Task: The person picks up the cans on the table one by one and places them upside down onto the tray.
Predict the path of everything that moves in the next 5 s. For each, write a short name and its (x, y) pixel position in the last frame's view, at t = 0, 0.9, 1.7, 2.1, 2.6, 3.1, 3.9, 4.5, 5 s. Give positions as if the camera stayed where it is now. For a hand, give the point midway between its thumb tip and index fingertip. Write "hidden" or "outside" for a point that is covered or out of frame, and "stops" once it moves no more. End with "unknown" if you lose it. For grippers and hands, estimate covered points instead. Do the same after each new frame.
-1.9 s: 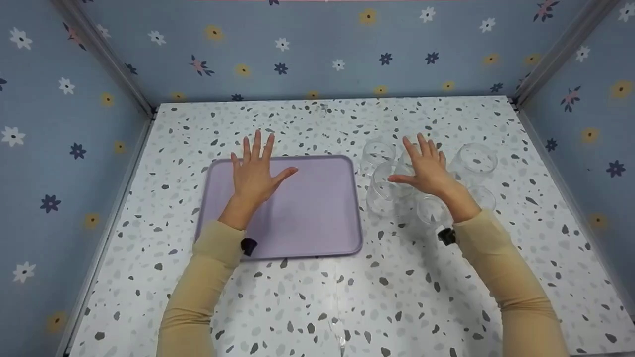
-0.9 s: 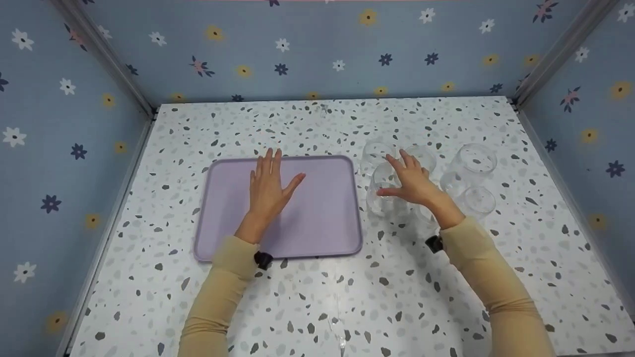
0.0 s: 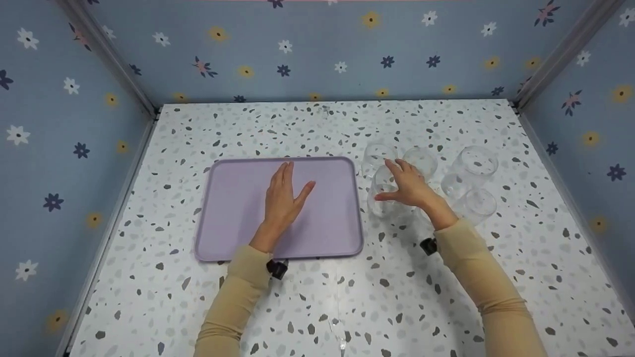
large wide clear plastic jar: (389, 192) (379, 189) (363, 184) (356, 183) (350, 188) (347, 193) (344, 194) (327, 194) (305, 193)
left hand: (295, 168) (304, 174) (310, 174) (312, 172) (317, 174) (316, 179) (317, 182) (306, 179) (291, 174)
right hand: (374, 174) (371, 171) (366, 166) (365, 168) (365, 173) (363, 175) (359, 176) (363, 183) (371, 189)

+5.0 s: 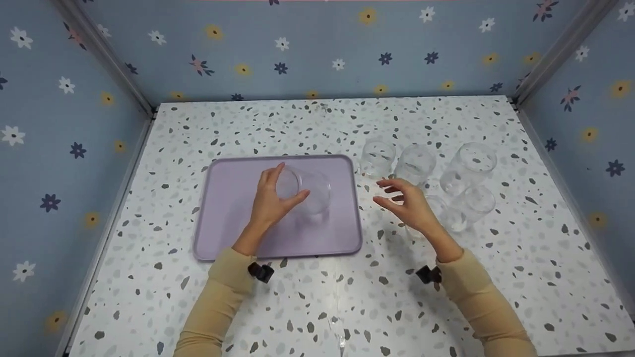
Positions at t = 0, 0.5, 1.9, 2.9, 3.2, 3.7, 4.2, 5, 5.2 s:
large wide clear plastic jar: (303, 191) (283, 194) (242, 179) (227, 172) stops
left hand: (289, 173) (274, 172) (239, 156) (223, 146) stops
right hand: (369, 187) (383, 189) (415, 202) stops

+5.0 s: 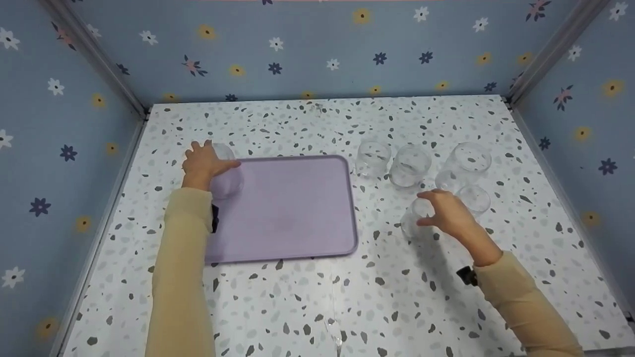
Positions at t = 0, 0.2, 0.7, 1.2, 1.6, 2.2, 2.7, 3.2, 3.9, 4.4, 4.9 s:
slim clear plastic jar: (421, 217) (420, 217) (416, 216) (404, 207) (390, 197) (375, 177) (363, 174) (354, 173) (345, 174) (339, 176) (338, 177)
left hand: (217, 148) (217, 147) (220, 142) (223, 138) (228, 139) (241, 138) (265, 146) (283, 149) (304, 155) (311, 162) (312, 166)
right hand: (411, 205) (411, 204) (407, 203) (397, 194) (388, 184) (376, 168) (370, 164) (365, 164) (356, 165) (353, 166) (351, 167)

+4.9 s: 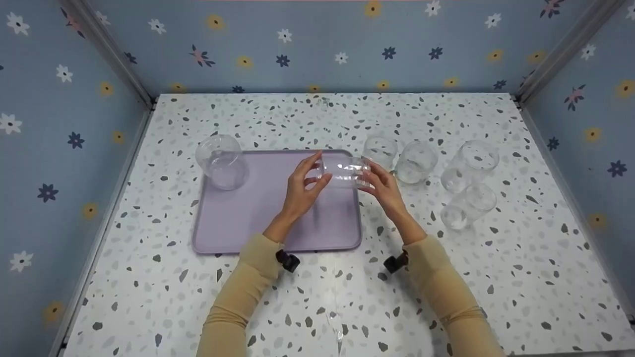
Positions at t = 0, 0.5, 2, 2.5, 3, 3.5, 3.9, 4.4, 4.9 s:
slim clear plastic jar: (344, 172) (330, 171) (285, 165) stops
left hand: (319, 159) (313, 159) (287, 146) stops
right hand: (357, 161) (360, 157) (380, 142) (389, 142) (397, 143) (400, 147) stops

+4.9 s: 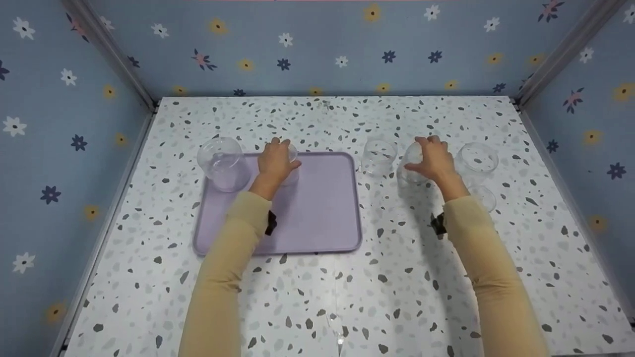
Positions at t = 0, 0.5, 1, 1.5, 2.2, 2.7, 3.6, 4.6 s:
short wide glass jar: (419, 163) (417, 160) (413, 156) (400, 153) (381, 154) (369, 164) (360, 176) (362, 177)
left hand: (288, 148) (287, 143) (288, 138) (294, 133) (312, 139) (330, 150) (337, 165) (338, 169)
right hand: (404, 148) (401, 143) (400, 143) (393, 142) (381, 147) (374, 155) (369, 161) (375, 158)

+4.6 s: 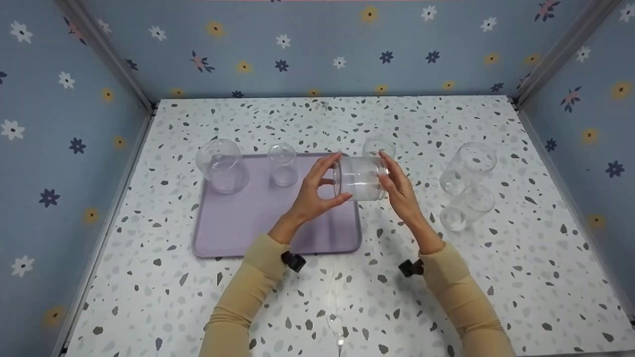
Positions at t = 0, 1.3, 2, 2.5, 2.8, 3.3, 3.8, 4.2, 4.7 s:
short wide glass jar: (360, 178) (337, 170) stops
left hand: (337, 170) (334, 158) (335, 155) (335, 154) stops
right hand: (373, 158) (402, 174) (439, 178) (456, 181) stops

